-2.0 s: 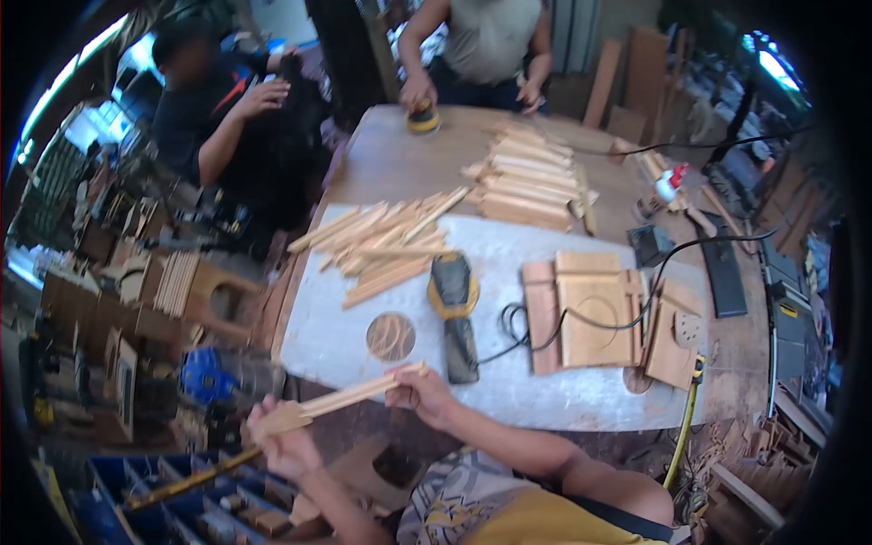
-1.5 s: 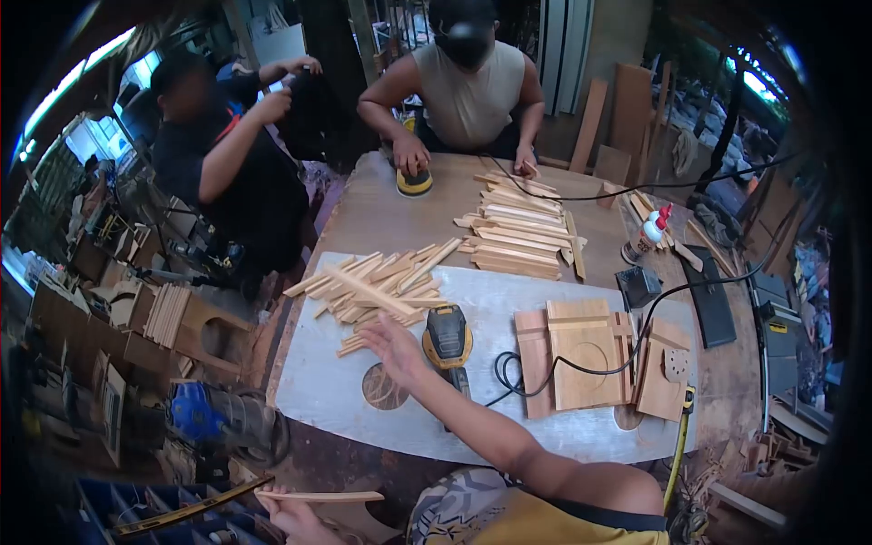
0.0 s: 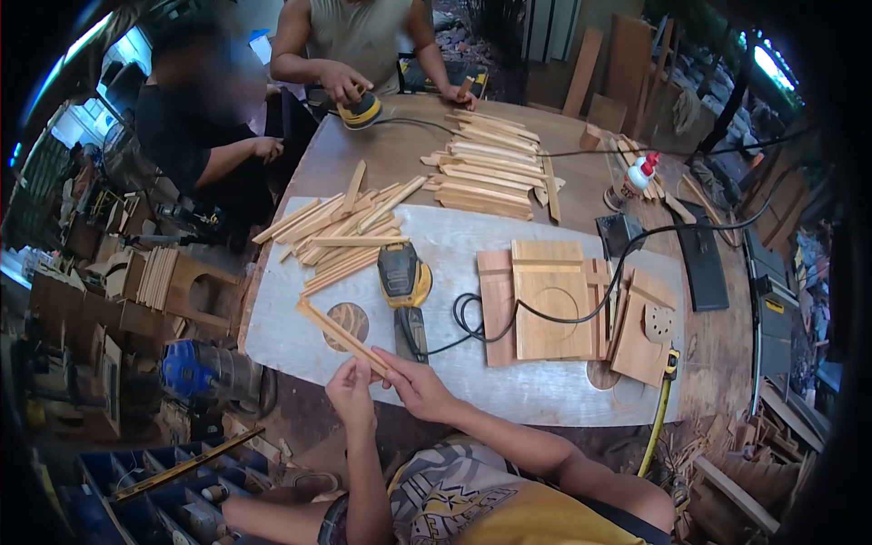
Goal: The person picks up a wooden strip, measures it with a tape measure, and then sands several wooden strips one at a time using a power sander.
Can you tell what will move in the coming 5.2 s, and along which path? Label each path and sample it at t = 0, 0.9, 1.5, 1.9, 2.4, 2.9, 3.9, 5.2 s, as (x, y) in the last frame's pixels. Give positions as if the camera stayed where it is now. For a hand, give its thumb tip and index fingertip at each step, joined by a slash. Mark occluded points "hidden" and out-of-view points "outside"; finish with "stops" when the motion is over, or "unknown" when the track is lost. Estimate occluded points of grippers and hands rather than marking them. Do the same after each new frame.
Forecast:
wooden strip: (343, 338) (397, 324) (389, 261) (421, 266) (387, 292) (502, 385) (557, 362) (538, 322)
yellow and black tape measure: (672, 362) (672, 362) (672, 362) (672, 362) (672, 362) (672, 362) (698, 362) (735, 312)
left hand: (365, 355)/(369, 352) (441, 379)/(434, 350) (390, 273)/(409, 278) (417, 295)/(417, 303) (385, 269)/(403, 289) (499, 403)/(495, 400) (554, 377)/(547, 374) (537, 340)/(533, 326)
right hand: (388, 368)/(376, 341) (448, 349)/(428, 327) (405, 306)/(410, 283) (423, 316)/(440, 298) (403, 335)/(416, 315) (647, 377)/(651, 372) (691, 374)/(702, 348) (664, 329)/(662, 326)

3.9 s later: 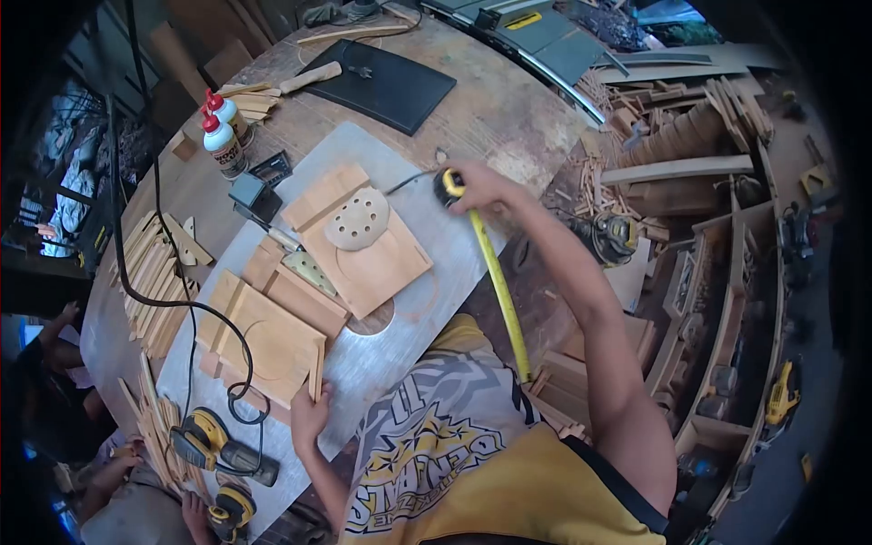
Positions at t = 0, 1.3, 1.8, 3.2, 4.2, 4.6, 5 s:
wooden strip: (317, 369) (255, 387) (232, 381) (255, 341) (287, 353) (266, 254) (262, 224)
yellow and black tape measure: (451, 188) (468, 77) stops
tan wooden panel: (357, 241) (357, 241) (361, 240) (348, 128) (348, 128) hidden hidden
round sanding disc: (357, 219) (357, 219) (367, 219) (347, 114) (347, 114) hidden hidden
yellowish panel with circular groove: (262, 343) (262, 343) (262, 343) (316, 280) (344, 290) (341, 181) (334, 160)
pinkish panel with circular groove: (238, 381) hidden hidden (304, 338) (312, 342) (304, 236) (318, 215)
brown wooden panel: (297, 286) (297, 286) (297, 286) (351, 228) (397, 234) (387, 115) (364, 105)
triangular sandpaper: (309, 271) (309, 271) (309, 271) (363, 212) (426, 210) (408, 82) (366, 82)
left hand: (327, 385)/(325, 383) (269, 400)/(255, 395) (239, 382)/(234, 386) (274, 331)/(276, 331) (298, 331)/(292, 324) (275, 232)/(277, 227) (275, 204)/(282, 202)
right hand: (460, 204)/(446, 166) (384, 203)/(386, 196) (371, 224)/(370, 215) (351, 226)/(376, 198) (419, 236)/(401, 221) (399, 98)/(382, 97) (362, 85)/(368, 85)

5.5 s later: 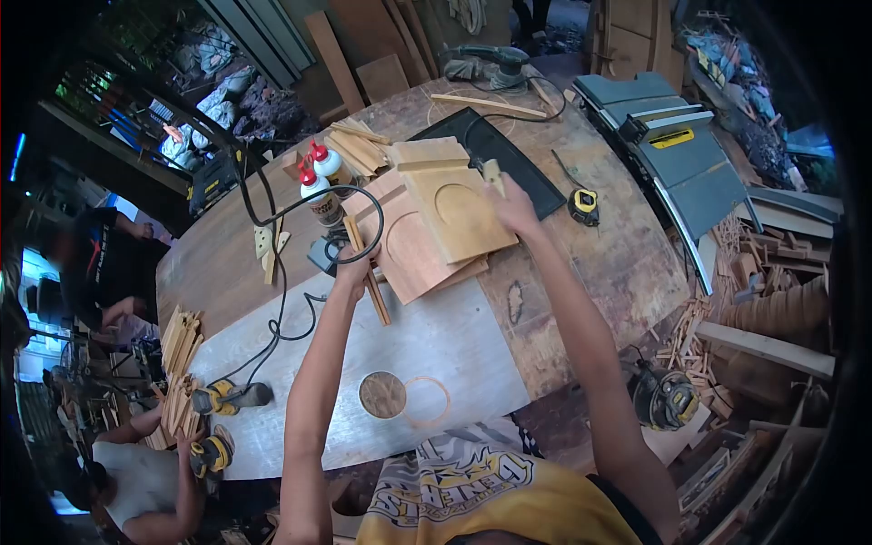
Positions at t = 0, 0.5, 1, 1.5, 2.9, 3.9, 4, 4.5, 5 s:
wooden strip: (367, 270) (377, 268) (388, 268) (329, 341) (334, 452) (394, 409) (384, 410) (375, 417) (337, 419)
yellowish panel with circular groove: (456, 200) (466, 185) (456, 170) (523, 154) (499, 187) stops
pinkish panel with circular groove: (409, 243) (427, 232) stops
triangular sandpaper: (493, 177) (485, 187) (488, 141) (547, 125) hidden hidden hidden hidden hidden
yellow and black power sander: (225, 398) (225, 398) (225, 398) (225, 398) (361, 359) (490, 337) (484, 343) (471, 351) (473, 342)
left hand: (376, 236)/(374, 237) (394, 228)/(390, 230) (398, 235)/(397, 239) (343, 339)/(328, 322) (339, 455)/(334, 447) (385, 394)/(386, 383) (371, 394)/(378, 379) (372, 416)/(377, 398) (312, 436)/(332, 399)
right hand: (488, 182)/(492, 176) (471, 185)/(477, 186) (474, 151)/(478, 140) (538, 137)/(540, 128) (301, 399)/(284, 365) (471, 370)/(452, 335) (462, 376)/(443, 343) (431, 380)/(420, 346) (428, 367)/(420, 335)

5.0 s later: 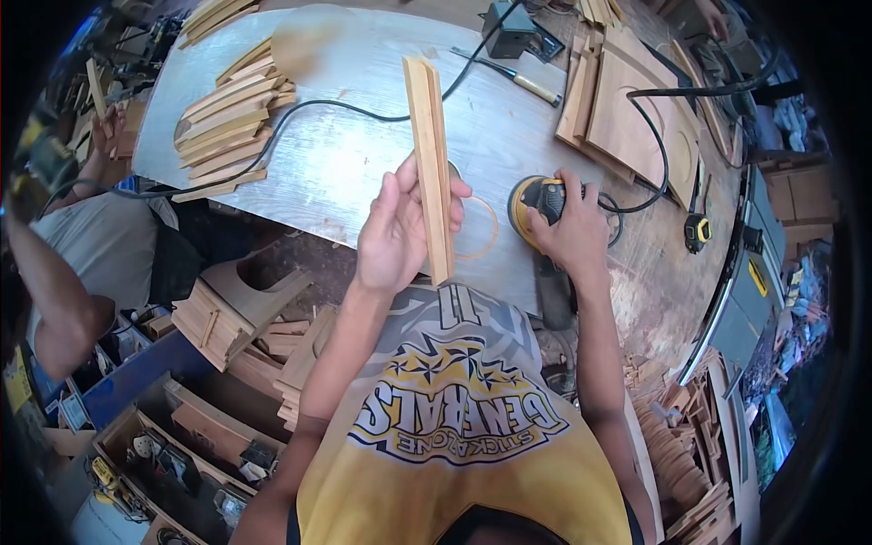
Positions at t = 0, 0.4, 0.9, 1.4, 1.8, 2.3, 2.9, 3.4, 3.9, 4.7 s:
wooden strip: (431, 170) (404, 111) (486, 197) (463, 175) (317, 60) (322, 38) (420, 119) (373, 143) (410, 153) (352, 159)
yellow and black power sander: (544, 221) (554, 223) (588, 219) (568, 208) (547, 208) (542, 202) (542, 199) (519, 206) (525, 206) (504, 222)
left hand: (375, 166)/(441, 142) (313, 127)/(417, 81) (468, 213)/(482, 201) (442, 204)/(454, 189) (306, 123)/(316, 88) (311, 125)/(297, 80) (391, 169)/(399, 138) (378, 182)/(380, 168) (395, 180)/(403, 169) (364, 198)/(372, 194)
right hand: (536, 208)/(560, 172) (546, 209)/(571, 174) (548, 208)/(582, 176) (539, 200)/(570, 165) (531, 191)/(565, 154) (530, 187)/(561, 149) (528, 188)/(560, 151) (525, 187)/(557, 146) (527, 187)/(557, 148) (519, 189)/(551, 146)

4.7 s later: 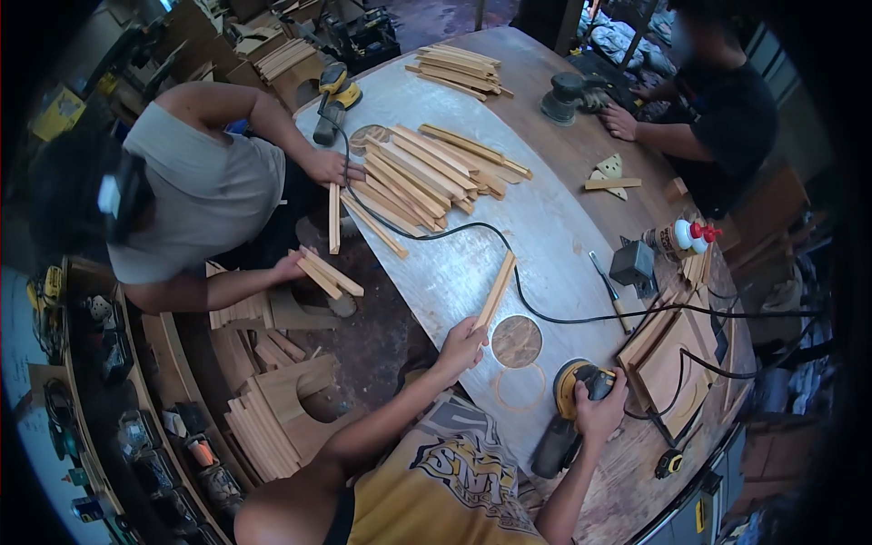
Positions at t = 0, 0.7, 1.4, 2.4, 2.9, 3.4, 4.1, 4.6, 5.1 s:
wooden strip: (496, 293) (508, 287) (510, 302) (539, 319) (541, 308) (545, 301) (499, 87) (488, 61) (486, 61)
yellow and black power sander: (576, 401) (580, 397) (579, 399) (588, 395) (590, 392) (583, 394) (587, 395) (589, 380) (587, 379)
left hand: (486, 325)/(490, 325) (497, 319)/(500, 315) (499, 331)/(501, 329) (517, 348)/(516, 342) (525, 339)/(524, 332) (522, 327)/(525, 326) (497, 103)/(499, 106) (462, 67)/(465, 56) (461, 59)/(466, 51)

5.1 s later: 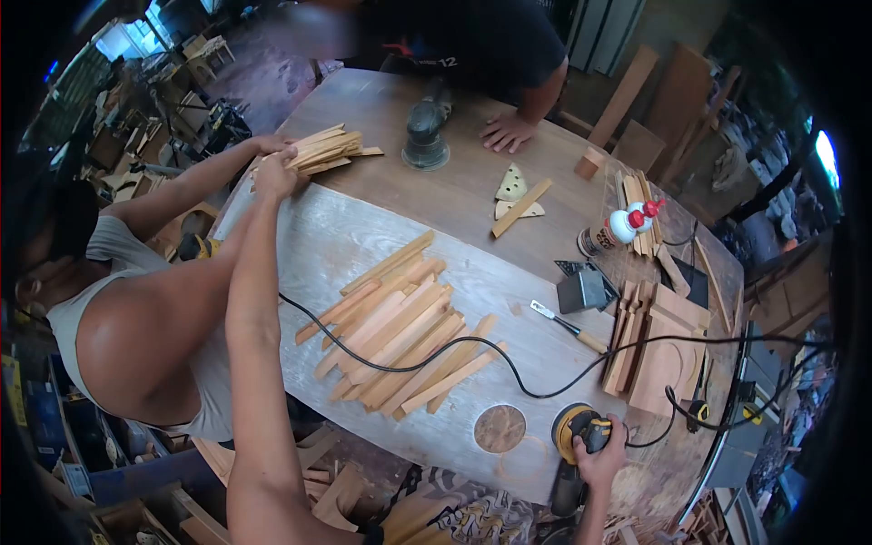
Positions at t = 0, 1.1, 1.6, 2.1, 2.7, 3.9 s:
wooden strip: (320, 150) (544, 436) (615, 386) (640, 477) (642, 351) hidden
bundle of wooden strips: (319, 153) (319, 153) (661, 334) (665, 318) (618, 322) (602, 324)
left hand: (293, 166)/(294, 151) (530, 490)/(527, 470) (685, 296)/(664, 259) (641, 336)/(643, 301) (610, 305)/(598, 291) (614, 318)/(600, 310)
right hand: (581, 439)/(611, 414) (600, 464)/(612, 437) (633, 372)/(625, 356) (636, 470)/(651, 456) (648, 338)/(644, 334) (619, 309)/(606, 311)

